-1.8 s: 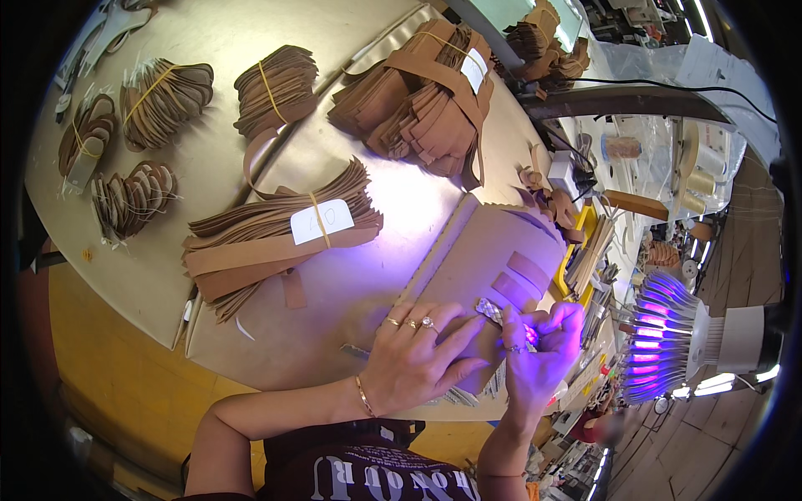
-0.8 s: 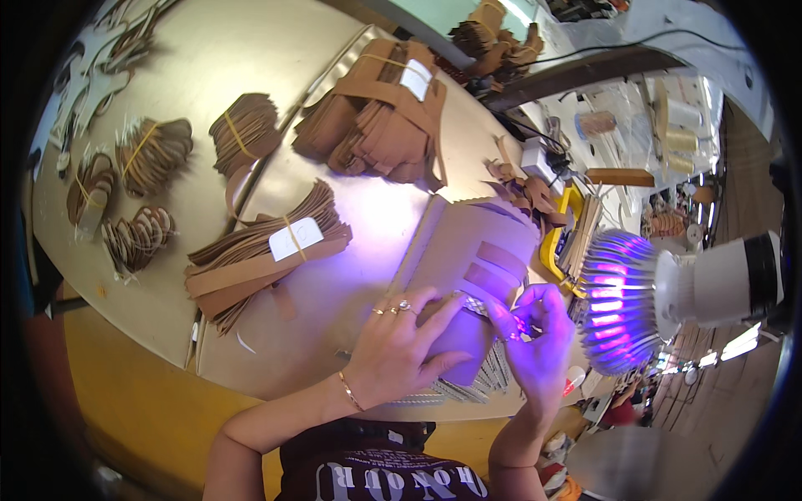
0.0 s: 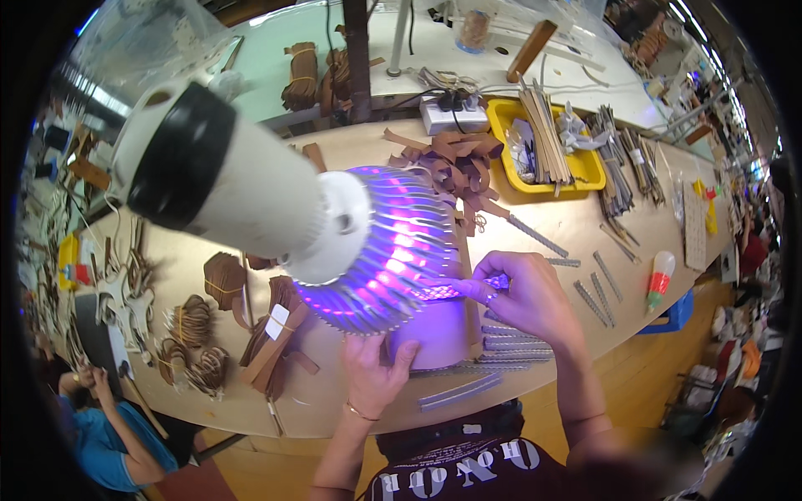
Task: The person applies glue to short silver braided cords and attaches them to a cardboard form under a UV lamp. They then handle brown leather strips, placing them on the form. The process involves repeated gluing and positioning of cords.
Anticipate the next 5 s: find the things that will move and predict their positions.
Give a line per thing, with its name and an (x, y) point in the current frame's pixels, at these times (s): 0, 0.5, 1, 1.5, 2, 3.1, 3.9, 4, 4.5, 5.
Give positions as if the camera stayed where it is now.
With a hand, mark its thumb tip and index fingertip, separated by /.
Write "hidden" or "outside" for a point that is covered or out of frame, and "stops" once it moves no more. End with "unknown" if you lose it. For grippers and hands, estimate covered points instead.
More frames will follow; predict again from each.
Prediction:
silver braided cord: (441, 292) (415, 296) (414, 296) (407, 298) (404, 303) (404, 317) (398, 325) (398, 324) (410, 310) (401, 278)
brown leather strip: hidden (420, 288) (420, 288) (420, 288) (420, 288) (420, 305) (411, 313) (412, 312) (419, 311) (432, 293)
left hand: (420, 341)/(388, 301) (400, 339)/(372, 299) (391, 339)/(363, 297) (378, 341)/(358, 298) (363, 349)/(356, 302) (453, 384)/(419, 326) (448, 376)/(426, 322) (449, 375)/(426, 322) (440, 350)/(410, 300) (401, 290)/(389, 275)
right hand: (460, 287)/(482, 285) (453, 291)/(468, 292) (452, 294)/(459, 300) (447, 293)/(444, 302) (450, 295)/(444, 298) (451, 312)/(446, 313) (455, 309)/(453, 311) (460, 306)/(454, 305) (451, 299)/(442, 299) (433, 262)/(409, 254)

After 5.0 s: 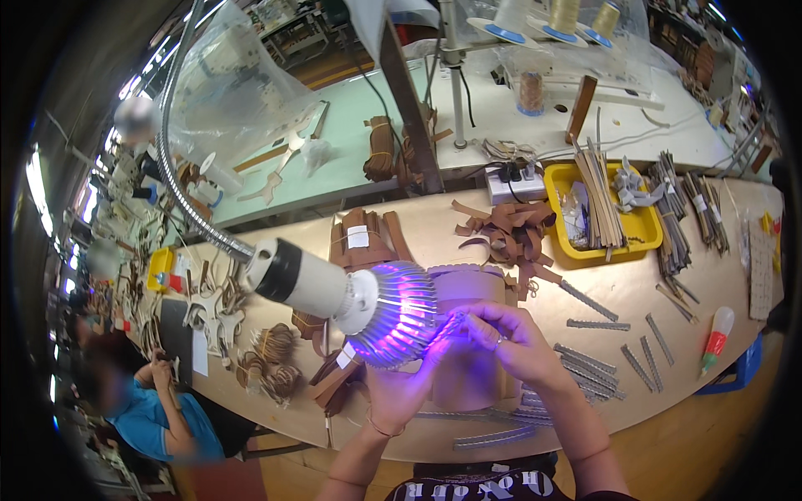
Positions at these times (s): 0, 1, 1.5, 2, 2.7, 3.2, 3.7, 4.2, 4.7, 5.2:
silver braided cord: (441, 333) (488, 330) (472, 363) (440, 374) (436, 367) (448, 364) (435, 377) (433, 371) (433, 383) (447, 375)
brown leather strip: (468, 348) (491, 324) (474, 355) (441, 367) (445, 364) hidden hidden hidden hidden hidden
left hand: (442, 343)/(434, 330) (429, 359)/(427, 338) (424, 360)/(417, 337) (432, 369)/(418, 334) (431, 344)/(437, 325) (442, 360)/(437, 322) (431, 374)/(427, 333) (435, 377)/(420, 341) (426, 369)/(434, 364) (434, 362)/(452, 353)
right hand: (465, 323)/(450, 315) (557, 307)/(548, 307) (525, 355)/(523, 344) (492, 373)/(494, 368) (447, 394)/(454, 386) (460, 384)/(460, 384) (442, 398)/(452, 389) (448, 396)/(454, 395) (443, 406)/(451, 405) (466, 387)/(458, 394)

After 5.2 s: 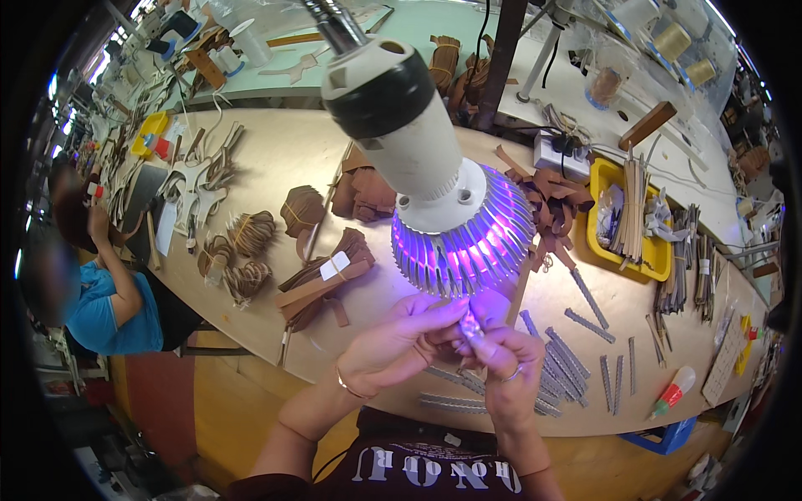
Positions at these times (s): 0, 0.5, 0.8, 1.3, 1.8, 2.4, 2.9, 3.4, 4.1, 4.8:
silver braided cord: (469, 323) (479, 310) (346, 313) (336, 319) stops
brown leather strip: hidden hidden (352, 313) (340, 321) stops
silver braided cord: (446, 374) (446, 374) (446, 374) (446, 374) (446, 374) (446, 374) (410, 370) (405, 365) (430, 405) (388, 372)
left hand: (452, 303)/(472, 300) (465, 297)/(472, 282) (349, 333)/(353, 303) (341, 321)/(336, 302) (435, 261)/(436, 246) (441, 256)/(442, 255) (411, 263)/(410, 247) (405, 370)/(415, 342) (425, 406)/(447, 384) (380, 372)/(378, 357)
right hand: (478, 343)/(464, 347) (489, 344)/(487, 340) (518, 339)/(526, 325) (489, 381)/(496, 377) (496, 364)/(506, 358) (454, 392)/(463, 384) (423, 376)/(433, 367) (418, 389)/(430, 382) (464, 396)/(475, 388) (415, 375)/(422, 370)

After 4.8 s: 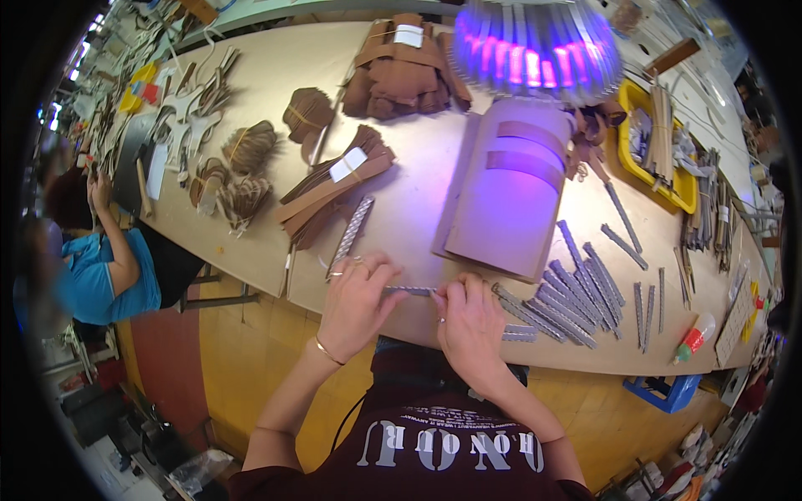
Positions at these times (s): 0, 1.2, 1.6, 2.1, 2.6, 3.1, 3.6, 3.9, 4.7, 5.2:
silver braided cord: (414, 291) (390, 286) (392, 283) (393, 284) (392, 283) (389, 282) (390, 283) (392, 284) (402, 292) (435, 308)
left hand: (401, 295)/(398, 276) (449, 343)/(438, 300) (449, 338)/(438, 296) (448, 341)/(415, 299) (447, 339)/(408, 287) (445, 339)/(434, 291) (433, 336)/(410, 287) (421, 331)/(380, 284) (395, 300)/(400, 292) (420, 309)/(420, 300)
right hand: (441, 298)/(448, 292) (437, 299)/(448, 295) (442, 298)/(454, 296) (444, 291)/(465, 283) (443, 290)/(459, 281) (441, 294)/(460, 283) (462, 314)/(442, 289) (460, 312)/(445, 290) (432, 310)/(440, 280) (470, 326)/(472, 297)

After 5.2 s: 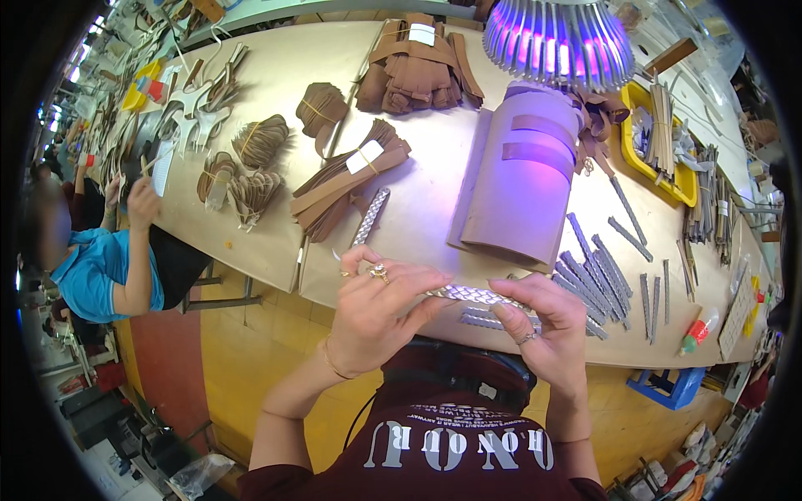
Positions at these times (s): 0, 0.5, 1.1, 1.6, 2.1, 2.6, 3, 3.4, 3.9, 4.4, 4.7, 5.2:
silver braided cord: (459, 293) (480, 289) (507, 287) (511, 292) (467, 329) (561, 294) (556, 229) (549, 184) (550, 172) (618, 132) (567, 136) (447, 157)
left hand: (440, 298)/(441, 287) (457, 288)/(457, 281) (494, 292)/(494, 281) (498, 298)/(506, 279) (461, 308)/(474, 263) (523, 287)/(534, 280) (486, 180)/(482, 171) (503, 193)/(498, 174) (507, 177)/(505, 166) (531, 207)/(524, 171) (507, 176)/(505, 136) (402, 171)/(398, 143)
right hand: (491, 313)/(492, 284) (508, 314)/(509, 280) (510, 320)/(510, 299) (507, 324)/(515, 308) (518, 361)/(516, 346) (560, 305)/(568, 277) (557, 182)/(557, 181) (564, 191)/(561, 168) (573, 188)/(577, 158) (593, 133)/(633, 119) (620, 141)/(664, 131) (542, 175)/(586, 120)

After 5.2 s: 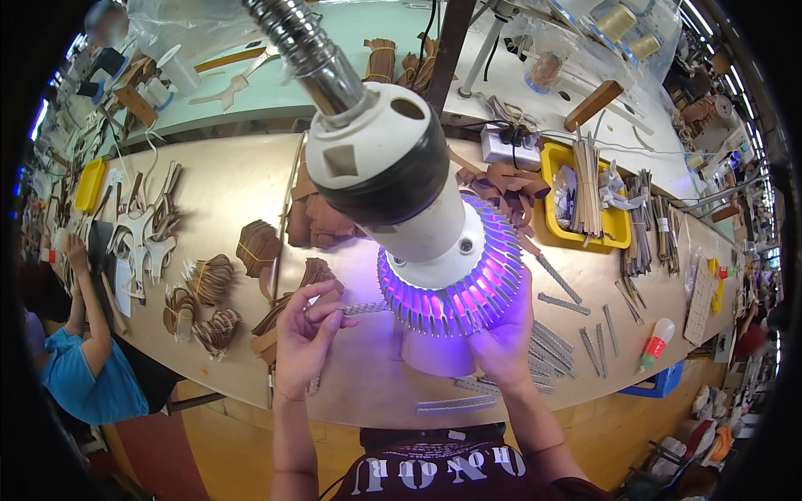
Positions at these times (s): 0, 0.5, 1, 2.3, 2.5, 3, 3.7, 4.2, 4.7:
silver braided cord: (373, 307) (448, 288) (512, 269) (592, 269) stops
silver braided cord: (559, 279) (559, 279) hidden (552, 274) (559, 268) (527, 282) (447, 311) (511, 231) hidden
left hand: (340, 313)/(332, 283) (365, 311)/(353, 267) (404, 294)/(392, 236) (395, 332)/(398, 315) (388, 332)/(391, 316) (405, 314)/(413, 300) (392, 276)/(389, 249) (453, 317)/(459, 302) (422, 299)/(420, 288)
right hand: (459, 308)/(498, 244) (492, 285)/(529, 239) (528, 276)/(546, 246) (547, 279)/(551, 268) (561, 271)/(562, 264) (460, 305)/(447, 305) (443, 251)/(436, 204) (509, 251)/(555, 200) (498, 292)/(500, 280)

